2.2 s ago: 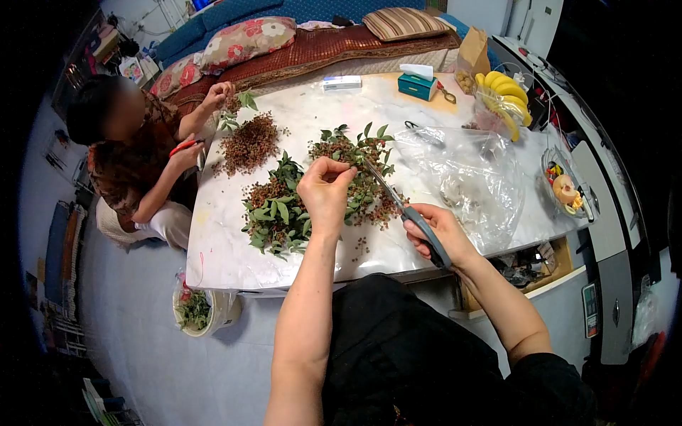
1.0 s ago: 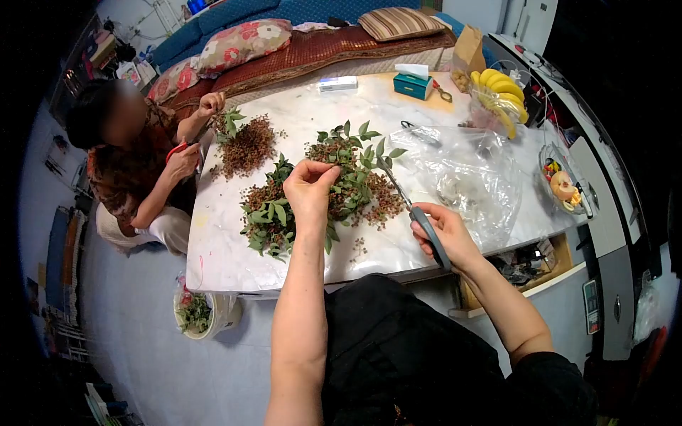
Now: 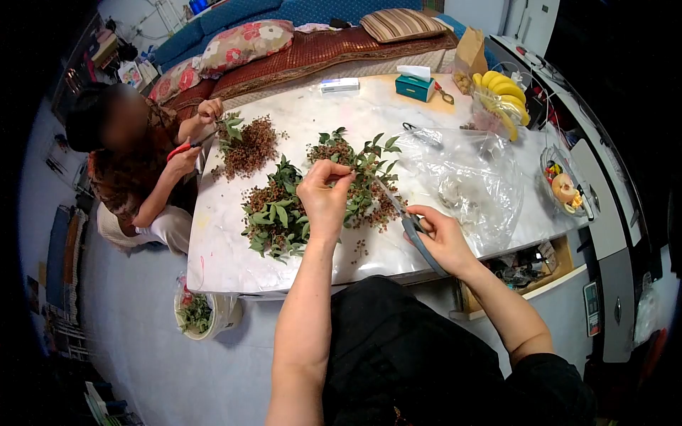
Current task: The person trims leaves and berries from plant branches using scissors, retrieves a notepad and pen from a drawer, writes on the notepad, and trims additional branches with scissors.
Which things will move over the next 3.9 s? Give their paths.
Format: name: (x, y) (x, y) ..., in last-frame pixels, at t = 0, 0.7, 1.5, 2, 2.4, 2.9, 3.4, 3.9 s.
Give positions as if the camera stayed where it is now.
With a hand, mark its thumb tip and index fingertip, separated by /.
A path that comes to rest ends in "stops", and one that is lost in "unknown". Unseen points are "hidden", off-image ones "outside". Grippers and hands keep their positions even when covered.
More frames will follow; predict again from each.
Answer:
leafy branch with berries: (370, 168) (372, 171) (359, 158) (363, 158) stops
left hand: (349, 174)/(346, 172) (350, 174)/(349, 172) (342, 170)/(335, 171) (350, 171)/(344, 172) (353, 172)/(347, 172) (338, 169)/(331, 169) (341, 170)/(334, 171) (342, 170)/(337, 172)
right hand: (408, 234)/(408, 212) (412, 230)/(412, 212) (402, 235)/(395, 229) (396, 230)/(391, 222) (395, 225)/(389, 224) (403, 226)/(396, 222) (397, 232)/(389, 224) (401, 226)/(398, 229)

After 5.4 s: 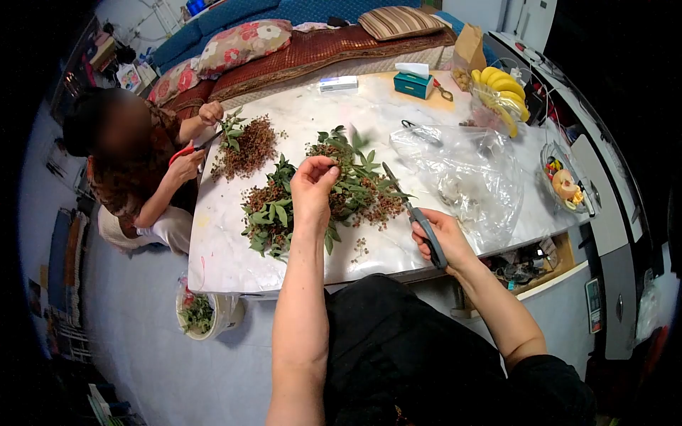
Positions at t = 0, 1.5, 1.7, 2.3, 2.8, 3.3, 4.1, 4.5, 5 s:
gray-handled scissors: (410, 208) (381, 149) (401, 182) (395, 214) (391, 205) (391, 202) (394, 203) (400, 207) (409, 175)
leafy branch with berries: (360, 170) (357, 175) (348, 177) (341, 178) (340, 174) (340, 173) (349, 173) (344, 173) (355, 174)
left hand: (335, 169)/(331, 163) (336, 180)/(327, 182) (329, 176)/(315, 178) (326, 172)/(312, 171) (324, 171)/(318, 167) (331, 169)/(321, 162) (339, 177)/(328, 168) (337, 173)/(324, 172) (333, 178)/(334, 175)
right hand: (413, 223)/(408, 217) (375, 178)/(384, 143) (399, 205)/(398, 172) (407, 235)/(401, 204) (407, 229)/(404, 197) (407, 225)/(405, 193) (410, 228)/(407, 197) (401, 227)/(402, 203) (406, 200)/(411, 173)

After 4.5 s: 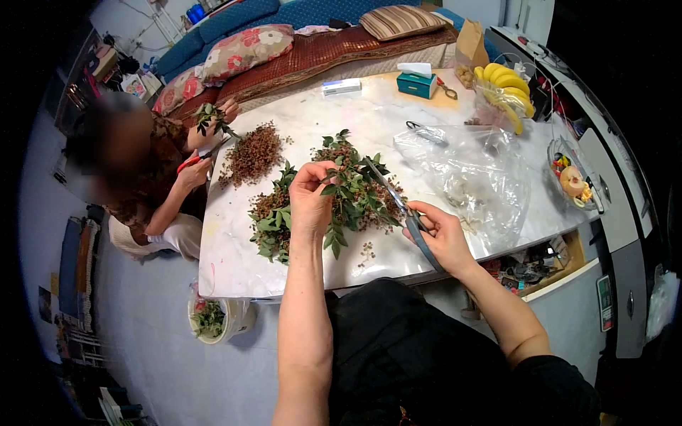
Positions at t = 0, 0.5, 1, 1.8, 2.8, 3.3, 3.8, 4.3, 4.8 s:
gray-handled scissors: (404, 211) (412, 178) (382, 145) (407, 164) (415, 198) (416, 199) (414, 200) (407, 199) (407, 200)
leafy branch with berries: (346, 179) (358, 179) (369, 186) (357, 176) (300, 155) (254, 208) (199, 320) hidden hidden
leafy branch with berries: hidden hidden hidden hidden hidden hidden hidden (306, 211) (337, 190)
left hand: (339, 180)/(326, 179) (336, 184)/(336, 181) (354, 183)/(353, 185) (323, 171)/(315, 169) (268, 174)/(261, 180) (229, 229)/(227, 230) (188, 323)/(188, 329) (288, 206)/(287, 196) (313, 189)/(312, 183)
right hand: (404, 232)/(406, 207) (410, 204)/(415, 176) (375, 173)/(387, 143) (406, 186)/(412, 163) (415, 215)/(418, 196) (422, 218)/(419, 196) (419, 218)/(417, 196) (412, 219)/(415, 199) (412, 219)/(415, 198)

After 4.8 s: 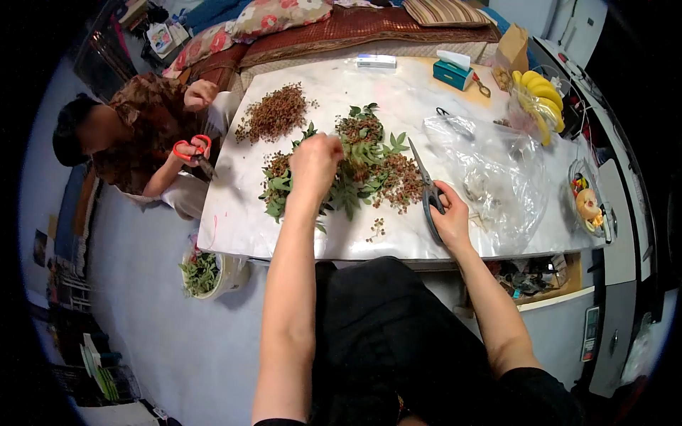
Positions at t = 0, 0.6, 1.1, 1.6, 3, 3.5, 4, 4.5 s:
gray-handled scissors: (427, 184) (430, 183) (407, 195) (415, 188) (418, 190) (412, 196) (412, 188) (416, 188)
leafy branch with berries: (360, 160) (355, 133) (367, 124) (374, 127) (374, 126) (376, 126) (385, 127) (386, 130)
left hand: (336, 155)/(336, 149) (322, 131)/(320, 127) (338, 137)/(337, 133) (346, 136)/(345, 135) (348, 137)/(347, 136) (349, 139)/(348, 138) (353, 140)/(353, 139) (356, 141)/(356, 139)
right hand: (429, 204)/(435, 184) (431, 203)/(437, 184) (412, 212)/(404, 196) (416, 203)/(408, 195) (413, 203)/(411, 194) (413, 212)/(410, 202) (418, 202)/(414, 211) (419, 203)/(411, 203)

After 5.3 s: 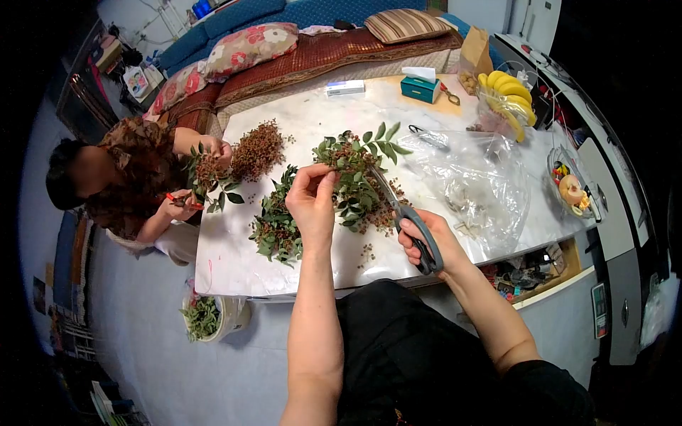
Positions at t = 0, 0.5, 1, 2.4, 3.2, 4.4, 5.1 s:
gray-handled scissors: (397, 208) (405, 210) (394, 210) (403, 215) (411, 211) (410, 223) (404, 224)
leafy branch with berries: (360, 161) (352, 163) (358, 161) (360, 174) (356, 165) (344, 164) (347, 170)
left hand: (331, 175)/(329, 171) (320, 173)/(317, 168) (331, 174)/(328, 169) (331, 174)/(330, 167) (325, 172)/(323, 167) (317, 178)/(308, 161) (331, 176)/(318, 163)
right hand: (401, 223)/(396, 221) (408, 225)/(404, 228) (401, 225)/(394, 225) (405, 231)/(402, 210) (411, 224)/(408, 212) (417, 242)/(408, 224) (410, 241)/(403, 225)

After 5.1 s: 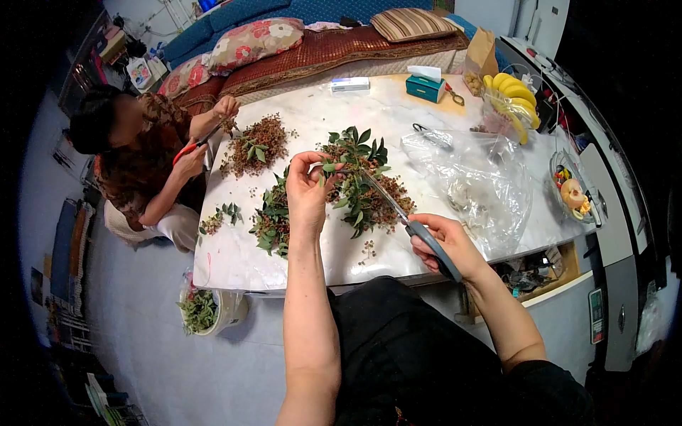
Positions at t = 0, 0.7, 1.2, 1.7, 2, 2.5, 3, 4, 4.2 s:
gray-handled scissors: (407, 222) (403, 217) (405, 216) (411, 220) (408, 222) (408, 222) (407, 221) (424, 213) (424, 214)
leafy branch with berries: (352, 165) (354, 167) (356, 167) (354, 159) (353, 157) (356, 160) (356, 160) (167, 274) (195, 309)
left hand: (335, 171)/(322, 158) (339, 174)/(326, 162) (339, 175)/(329, 164) (333, 171)/(320, 162) (334, 170)/(319, 161) (341, 168)/(328, 161) (336, 170)/(326, 160) (164, 287)/(156, 289) (195, 316)/(185, 314)
right hand: (413, 239)/(406, 222) (410, 240)/(409, 219) (412, 238)/(413, 213) (414, 238)/(411, 219) (415, 238)/(405, 227) (412, 238)/(404, 227) (410, 240)/(404, 225) (424, 220)/(426, 225) (426, 221)/(428, 226)

